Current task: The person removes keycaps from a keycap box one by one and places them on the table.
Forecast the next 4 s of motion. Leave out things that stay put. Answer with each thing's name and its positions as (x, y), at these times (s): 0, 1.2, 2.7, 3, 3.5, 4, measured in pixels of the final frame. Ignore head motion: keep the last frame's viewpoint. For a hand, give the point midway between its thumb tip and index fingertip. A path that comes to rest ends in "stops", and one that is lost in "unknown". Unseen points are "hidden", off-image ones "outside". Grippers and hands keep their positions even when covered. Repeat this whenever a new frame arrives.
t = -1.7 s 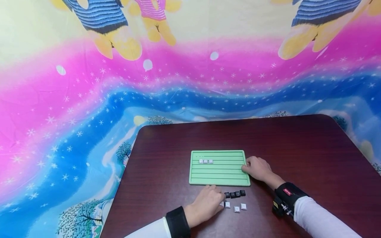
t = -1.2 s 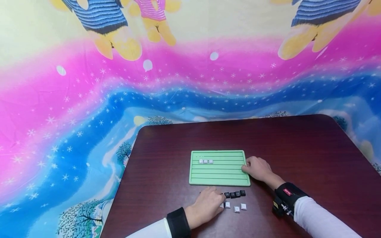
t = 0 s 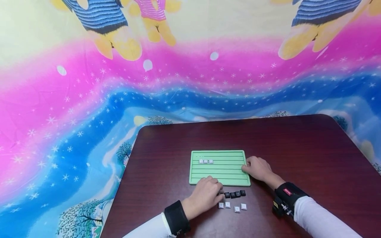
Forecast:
left hand: (224, 194) (221, 176) (215, 164) (214, 162) stops

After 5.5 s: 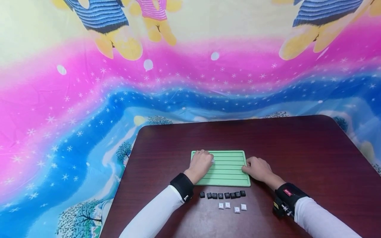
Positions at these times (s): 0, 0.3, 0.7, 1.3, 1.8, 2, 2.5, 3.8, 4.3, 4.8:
white keycap: (213, 161) (213, 161) (212, 162) (212, 163) (212, 165) (211, 166) (210, 168) (209, 176) (211, 180) (213, 185)
left hand: (214, 161) (213, 161) (213, 162) (214, 164) (213, 166) (213, 167) (211, 169) (209, 178) (212, 182) (215, 188)

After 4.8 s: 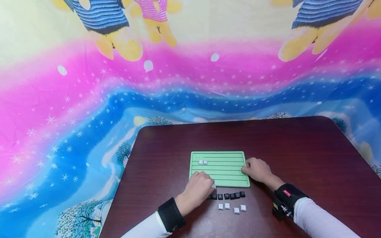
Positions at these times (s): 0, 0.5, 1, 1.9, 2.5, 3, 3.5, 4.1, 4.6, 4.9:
white keycap: (213, 186) (215, 192) (216, 199) (215, 205) stops
left hand: (215, 189) (217, 193) (217, 201) (217, 205) (218, 204) (216, 192) (214, 182) (210, 174) (209, 169) (209, 166)

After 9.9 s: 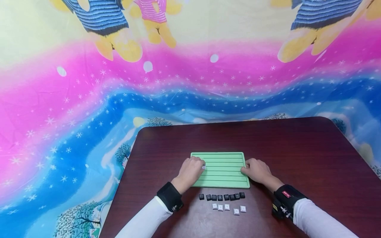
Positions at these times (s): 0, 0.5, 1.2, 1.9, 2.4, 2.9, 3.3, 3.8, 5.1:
white keycap: (204, 167) (204, 170) (204, 174) (202, 178) (204, 187) (208, 194) (209, 202) (209, 207) hidden
left hand: (205, 168) (206, 171) (207, 174) (204, 179) (206, 188) (209, 195) (210, 203) (210, 207) (213, 203)

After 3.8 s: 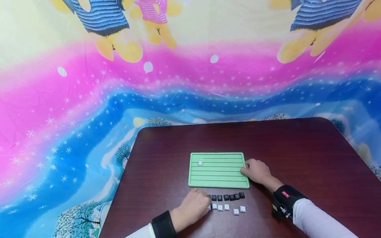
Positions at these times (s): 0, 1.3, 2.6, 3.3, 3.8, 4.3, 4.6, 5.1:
left hand: (210, 207) (213, 203) (209, 186) (204, 178) (203, 173) (203, 170) (201, 169) (200, 164)

